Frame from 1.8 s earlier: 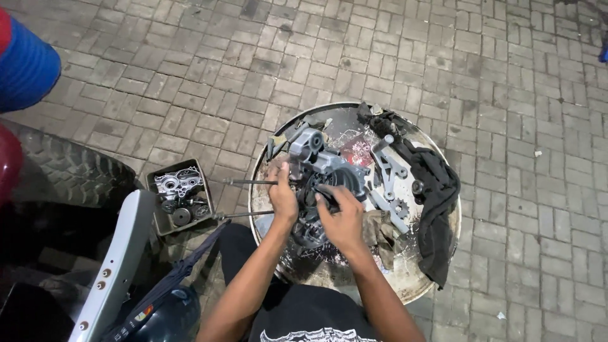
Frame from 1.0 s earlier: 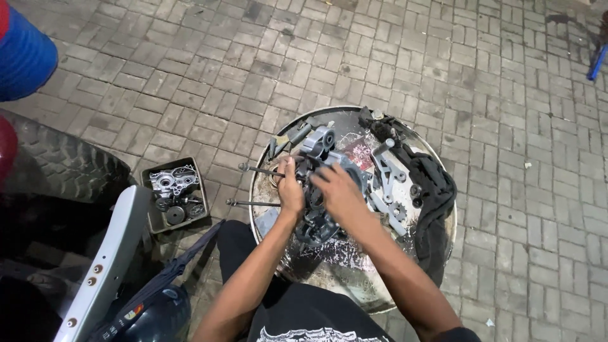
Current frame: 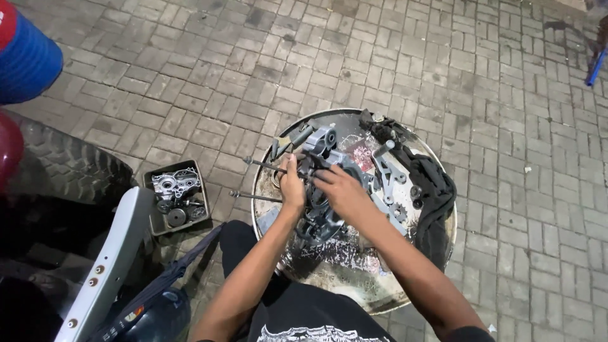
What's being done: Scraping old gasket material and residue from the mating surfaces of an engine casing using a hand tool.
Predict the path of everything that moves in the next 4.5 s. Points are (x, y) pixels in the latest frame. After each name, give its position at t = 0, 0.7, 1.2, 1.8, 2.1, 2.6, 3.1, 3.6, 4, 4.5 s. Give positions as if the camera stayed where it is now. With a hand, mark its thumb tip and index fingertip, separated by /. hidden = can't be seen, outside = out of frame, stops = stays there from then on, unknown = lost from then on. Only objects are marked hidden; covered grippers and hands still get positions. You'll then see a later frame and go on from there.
grey metal engine casing with long studs: (321, 190) (322, 189) (320, 188) (328, 185) (333, 187) (339, 190) (337, 184) (324, 203) (337, 220) (340, 215)
small scraper blade: hidden hidden hidden hidden (378, 264) (371, 265) (366, 258) hidden hidden hidden
left hand: (298, 156)/(297, 156) (297, 157)/(303, 156) (300, 155)/(305, 154) (300, 148)/(301, 147) (301, 143)/(318, 147) (324, 137)/(326, 144) (338, 130)/(336, 163) (350, 148)/(351, 153) (382, 169)/(385, 187) (379, 167)/(378, 165)
right hand: (323, 187)/(315, 185) (331, 186)/(321, 185) (336, 187)/(320, 183) (334, 206)/(320, 199) (376, 259)/(376, 246) (369, 261)/(371, 250) (368, 254)/(365, 245) (394, 232)/(396, 229) (365, 217)/(365, 210) (390, 216)/(386, 208)

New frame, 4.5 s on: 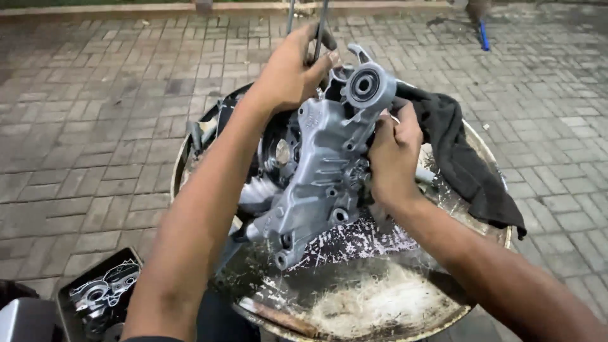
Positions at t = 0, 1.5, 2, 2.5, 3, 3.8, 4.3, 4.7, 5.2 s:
grey metal engine casing with long studs: (313, 161) (304, 186) (301, 184) (302, 183) (301, 183) (302, 184) (302, 180) (298, 197) (302, 196)
small scraper blade: hidden (349, 168) (340, 220) (339, 221) (343, 221) (343, 236) (349, 179) (337, 177) (344, 164)
left hand: (334, 53)/(332, 52) (291, 78)/(291, 66) (290, 75)/(287, 62) (287, 75)/(278, 50) (288, 80)/(279, 53) (284, 80)/(277, 56) (284, 87)/(268, 61) (275, 73)/(272, 73) (314, 92)/(280, 52)
right hand: (386, 117)/(375, 108) (349, 179)/(345, 164) (343, 232)/(327, 226) (346, 223)/(320, 228) (354, 224)/(330, 224) (348, 250)/(335, 240) (339, 183)/(344, 174) (336, 182)/(335, 173) (343, 171)/(341, 159)

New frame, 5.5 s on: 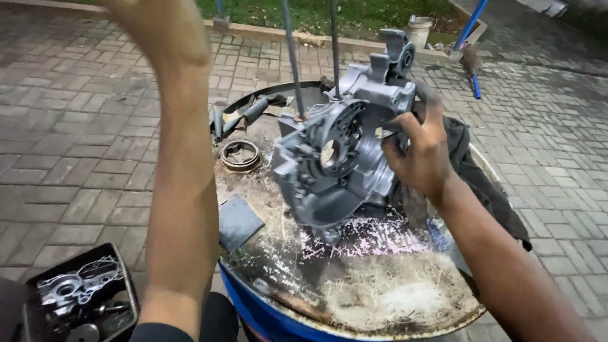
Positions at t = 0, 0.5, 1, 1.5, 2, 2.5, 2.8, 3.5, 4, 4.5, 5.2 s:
grey metal engine casing with long studs: (347, 152) (348, 154) (342, 147) (338, 147) stops
small scraper blade: (385, 132) (397, 122) (360, 182) (355, 191) (355, 190) hidden hidden hidden hidden (341, 223) (339, 225)
right hand: (391, 129)/(388, 124) (384, 127)/(391, 120) (352, 198)/(346, 182) (351, 204)/(348, 185) (350, 207)/(341, 190) (346, 216)/(344, 213) (347, 206)/(350, 216) (348, 205)/(349, 214) (350, 215)/(341, 225) (351, 229)/(333, 218) (333, 239)/(326, 231)

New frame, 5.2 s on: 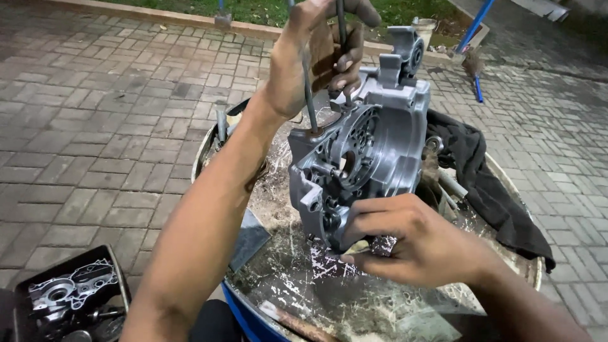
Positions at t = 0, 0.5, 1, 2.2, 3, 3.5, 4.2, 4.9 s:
grey metal engine casing with long studs: (359, 161) (358, 161) (358, 162) (346, 162) (360, 161) stops
small scraper blade: (358, 247) (357, 222) (358, 227) (370, 177) (363, 181) (359, 184) (348, 177) (346, 173)
left hand: (305, 7)/(371, 30) (306, 3)/(370, 30) (303, 10)/(368, 31) (320, 8)/(368, 33) (322, 10)/(376, 29) (322, 12)/(375, 28) (329, 8)/(379, 30) (324, 10)/(379, 28)
right hand: (352, 263)/(344, 253) (344, 236)/(344, 223) (343, 242)/(343, 227) (371, 193)/(353, 193) (337, 213)/(351, 218) (353, 199)/(357, 184) (344, 186)/(346, 171) (341, 182)/(341, 192)

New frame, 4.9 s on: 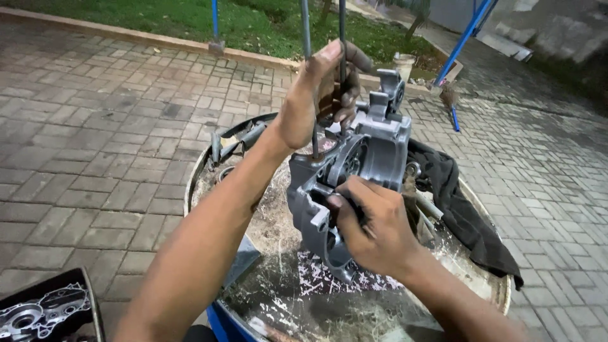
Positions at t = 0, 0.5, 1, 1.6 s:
small scraper blade: (336, 195) (339, 198) (378, 164) (364, 146)
left hand: (320, 58)/(365, 72) (329, 57)/(366, 72) (331, 53)/(368, 73) (336, 46)/(363, 61)
right hand: (332, 203)/(332, 212) (345, 202)/(347, 209) (376, 172)/(387, 147) (362, 153)/(347, 147)

